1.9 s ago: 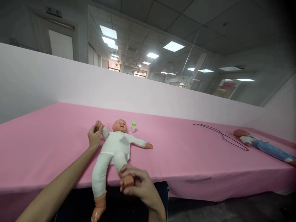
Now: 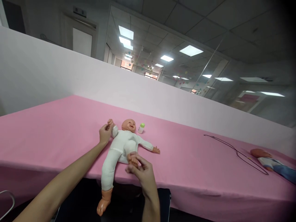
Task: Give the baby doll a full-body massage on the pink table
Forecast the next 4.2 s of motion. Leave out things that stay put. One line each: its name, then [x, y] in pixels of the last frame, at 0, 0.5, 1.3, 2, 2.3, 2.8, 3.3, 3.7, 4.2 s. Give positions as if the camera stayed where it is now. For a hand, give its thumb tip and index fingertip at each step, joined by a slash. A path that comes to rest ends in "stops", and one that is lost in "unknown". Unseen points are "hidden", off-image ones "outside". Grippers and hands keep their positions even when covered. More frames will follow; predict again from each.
left hand: [112, 124]/[111, 130] [121, 131]/[118, 132] [123, 135]/[119, 135] [123, 136]/[120, 136] [110, 123]/[109, 131] [124, 136]/[122, 136] [113, 124]/[112, 129] [113, 125]/[112, 131] [124, 134]/[121, 135]
right hand: [128, 165]/[129, 159] [127, 155]/[128, 151] [130, 154]/[131, 150] [129, 156]/[130, 149] [123, 197]/[122, 182] [129, 154]/[129, 147] [128, 184]/[126, 172] [116, 183]/[118, 172] [129, 158]/[130, 150]

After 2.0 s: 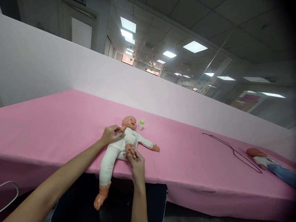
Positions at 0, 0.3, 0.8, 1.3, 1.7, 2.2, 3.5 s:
left hand: [123, 133]/[120, 133] [110, 120]/[109, 127] [124, 133]/[122, 133] [113, 121]/[112, 126] [113, 121]/[112, 128] [124, 131]/[121, 131] [119, 121]/[115, 115]
right hand: [129, 153]/[129, 146] [122, 193]/[121, 179] [129, 151]/[129, 144] [128, 181]/[126, 169] [116, 180]/[117, 169] [129, 155]/[130, 147] [148, 179]/[138, 171]

